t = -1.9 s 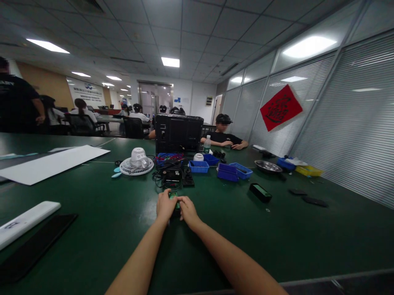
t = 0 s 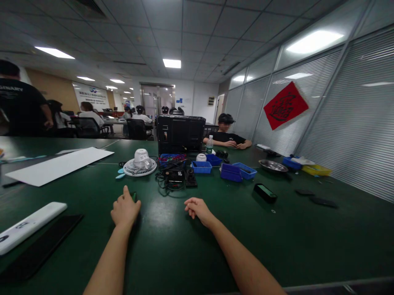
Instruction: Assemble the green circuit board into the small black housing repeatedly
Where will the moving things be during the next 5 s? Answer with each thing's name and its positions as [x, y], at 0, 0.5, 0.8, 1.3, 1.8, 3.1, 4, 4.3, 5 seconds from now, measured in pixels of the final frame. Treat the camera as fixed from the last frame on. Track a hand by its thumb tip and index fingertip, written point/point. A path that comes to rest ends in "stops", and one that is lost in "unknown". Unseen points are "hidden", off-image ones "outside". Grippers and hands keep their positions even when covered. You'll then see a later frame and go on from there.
small black housing: [134, 197] [134, 197] [121, 198] [138, 192] [144, 197] [137, 199] [177, 199] [191, 195] [218, 196]
green circuit board: [133, 196] [133, 195] [120, 197] hidden hidden hidden hidden hidden hidden
left hand: [139, 198]/[125, 188] [135, 198]/[126, 187] [128, 194]/[109, 191] [139, 200]/[140, 186] [145, 202]/[135, 190] [139, 206]/[131, 205] [172, 213]/[175, 196] [184, 214]/[188, 200] [190, 215]/[197, 209]
right hand: [188, 205]/[186, 204] [188, 206]/[186, 205] [188, 206]/[185, 205] [188, 207]/[185, 205] [187, 207]/[185, 206] [187, 207]/[184, 207] [187, 199]/[186, 192] [190, 200]/[194, 190] [219, 201]/[224, 194]

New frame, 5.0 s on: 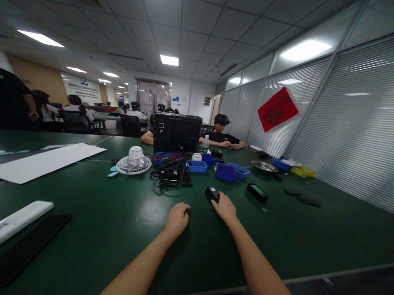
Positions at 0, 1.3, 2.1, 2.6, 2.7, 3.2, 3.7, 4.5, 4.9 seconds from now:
small black housing: [212, 195] [219, 197] [231, 186] [203, 201] [201, 203] [200, 203] [203, 203] [212, 202] [211, 203]
left hand: [184, 215]/[191, 208] [184, 214]/[190, 211] [185, 214]/[190, 211] [194, 216]/[194, 202] [195, 217]/[195, 203] [197, 221]/[200, 205] [204, 213]/[205, 211] [214, 215]/[216, 210] [212, 215]/[216, 211]
right hand: [213, 200]/[218, 194] [218, 202]/[226, 195] [232, 188]/[236, 184] [209, 198]/[205, 199] [209, 199]/[208, 198] [204, 200]/[204, 194] [237, 191]/[239, 193] [228, 196]/[233, 196] [223, 200]/[227, 198]

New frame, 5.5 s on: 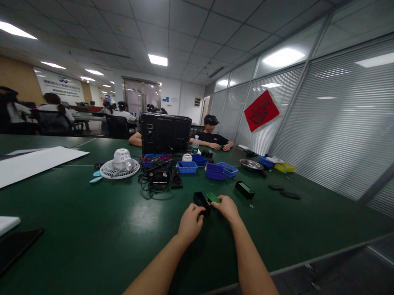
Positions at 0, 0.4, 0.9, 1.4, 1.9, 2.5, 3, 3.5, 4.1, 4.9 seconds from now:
small black housing: [201, 203] [202, 204] [199, 204] [198, 203] [198, 203] [196, 204] [192, 204] [190, 205] [173, 216] [110, 205]
green circuit board: [213, 199] [214, 189] [204, 194] [203, 197] [201, 198] [195, 201] [192, 201] [190, 204] [172, 213] [108, 202]
left hand: [201, 216]/[205, 209] [199, 217]/[202, 206] [195, 215]/[198, 209] [196, 213]/[200, 209] [196, 215]/[200, 210] [194, 206]/[192, 200] [198, 212]/[192, 200] [188, 217]/[190, 202] [165, 229]/[167, 204] [109, 211]/[94, 201]
right hand: [213, 203]/[216, 202] [214, 190]/[217, 185] [204, 195]/[206, 190] [202, 198]/[205, 194] [201, 198]/[204, 198] [198, 201]/[198, 198] [197, 203]/[196, 200] [198, 204]/[198, 206] stops

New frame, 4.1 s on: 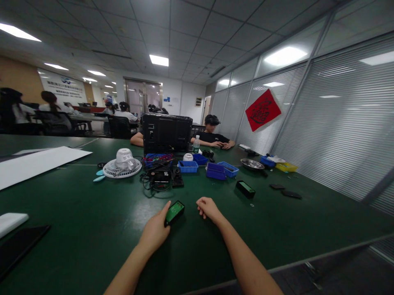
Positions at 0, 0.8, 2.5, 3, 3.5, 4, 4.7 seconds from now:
small black housing: [174, 214] [112, 203] [91, 204] [88, 203] [93, 202] [109, 202] [109, 202]
green circuit board: [173, 211] [111, 201] hidden hidden hidden hidden hidden
left hand: [166, 227]/[169, 202] [112, 209]/[97, 199] [82, 204]/[78, 208] [91, 204]/[74, 209] [98, 206]/[85, 209] [108, 201]/[100, 202] [110, 207]/[101, 197]

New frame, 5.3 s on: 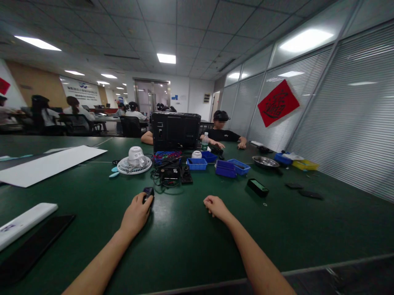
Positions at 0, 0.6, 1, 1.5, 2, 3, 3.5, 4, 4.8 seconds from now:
small black housing: [148, 196] [158, 199] [165, 197] [195, 196] [225, 192] [249, 184] [216, 198] [216, 199] [213, 200]
left hand: [148, 208]/[153, 197] [163, 204]/[155, 193] [162, 196]/[163, 193] [190, 202]/[194, 200] [182, 201]/[181, 196] [182, 202]/[179, 194] [183, 201]/[180, 194] [183, 202]/[181, 196] [184, 203]/[186, 201]
right hand: [205, 203]/[204, 205] [205, 202]/[204, 205] [188, 201]/[185, 198] [194, 204]/[199, 190] [225, 198]/[229, 188] [252, 186]/[254, 183] [223, 191]/[219, 195] [220, 194]/[224, 196] [221, 194]/[222, 206]

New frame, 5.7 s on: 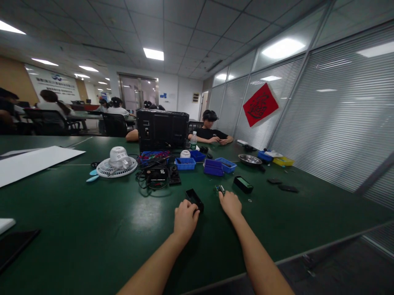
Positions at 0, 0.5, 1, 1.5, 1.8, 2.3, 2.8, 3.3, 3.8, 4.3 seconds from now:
green circuit board: [222, 192] [211, 194] [216, 193] [213, 195] [210, 196] [211, 195] [193, 191] [193, 192] [193, 194] [192, 195]
left hand: [197, 211]/[197, 211] [194, 211]/[195, 203] [193, 211]/[192, 200] [194, 210]/[192, 200] [194, 211]/[194, 203] [196, 213]/[197, 207] [195, 213]/[192, 208] stops
right hand: [220, 192]/[224, 195] [211, 196]/[218, 189] [215, 197]/[220, 193] [213, 196]/[218, 195] [208, 199]/[214, 193] [211, 197]/[216, 196] [193, 192]/[198, 189] [193, 195]/[197, 190] [193, 196]/[199, 194] [194, 195]/[200, 196]

